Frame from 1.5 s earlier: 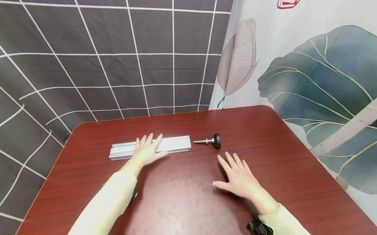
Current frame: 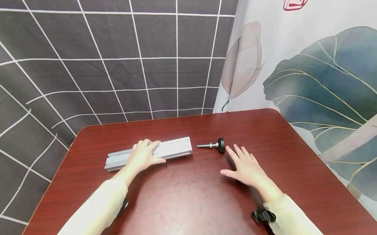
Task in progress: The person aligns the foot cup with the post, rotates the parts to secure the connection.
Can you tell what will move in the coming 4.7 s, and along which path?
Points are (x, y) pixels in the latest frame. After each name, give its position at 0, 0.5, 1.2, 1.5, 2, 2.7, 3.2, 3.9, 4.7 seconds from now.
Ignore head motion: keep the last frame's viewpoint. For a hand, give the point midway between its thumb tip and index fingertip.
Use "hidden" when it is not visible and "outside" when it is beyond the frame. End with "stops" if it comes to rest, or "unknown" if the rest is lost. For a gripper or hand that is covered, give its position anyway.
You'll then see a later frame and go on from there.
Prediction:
silver aluminum profile post: (150, 153) (149, 155) (145, 159) (144, 161) (144, 161) (146, 162) (146, 164) (148, 164) (149, 167)
left hand: (165, 152) (163, 154) (160, 158) (159, 159) (159, 160) (160, 161) (160, 164) stops
right hand: (227, 160) (231, 149) (224, 145) (223, 145) (224, 145) (225, 145) (223, 148) (224, 147) (225, 144)

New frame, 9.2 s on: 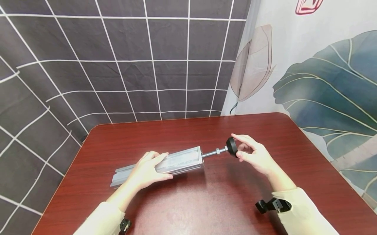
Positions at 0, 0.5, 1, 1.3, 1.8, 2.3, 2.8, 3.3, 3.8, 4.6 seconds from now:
right hand: (237, 145) (236, 144) (235, 144) (236, 147) (236, 147) (236, 147) (237, 152) (238, 151) (237, 148) (238, 153)

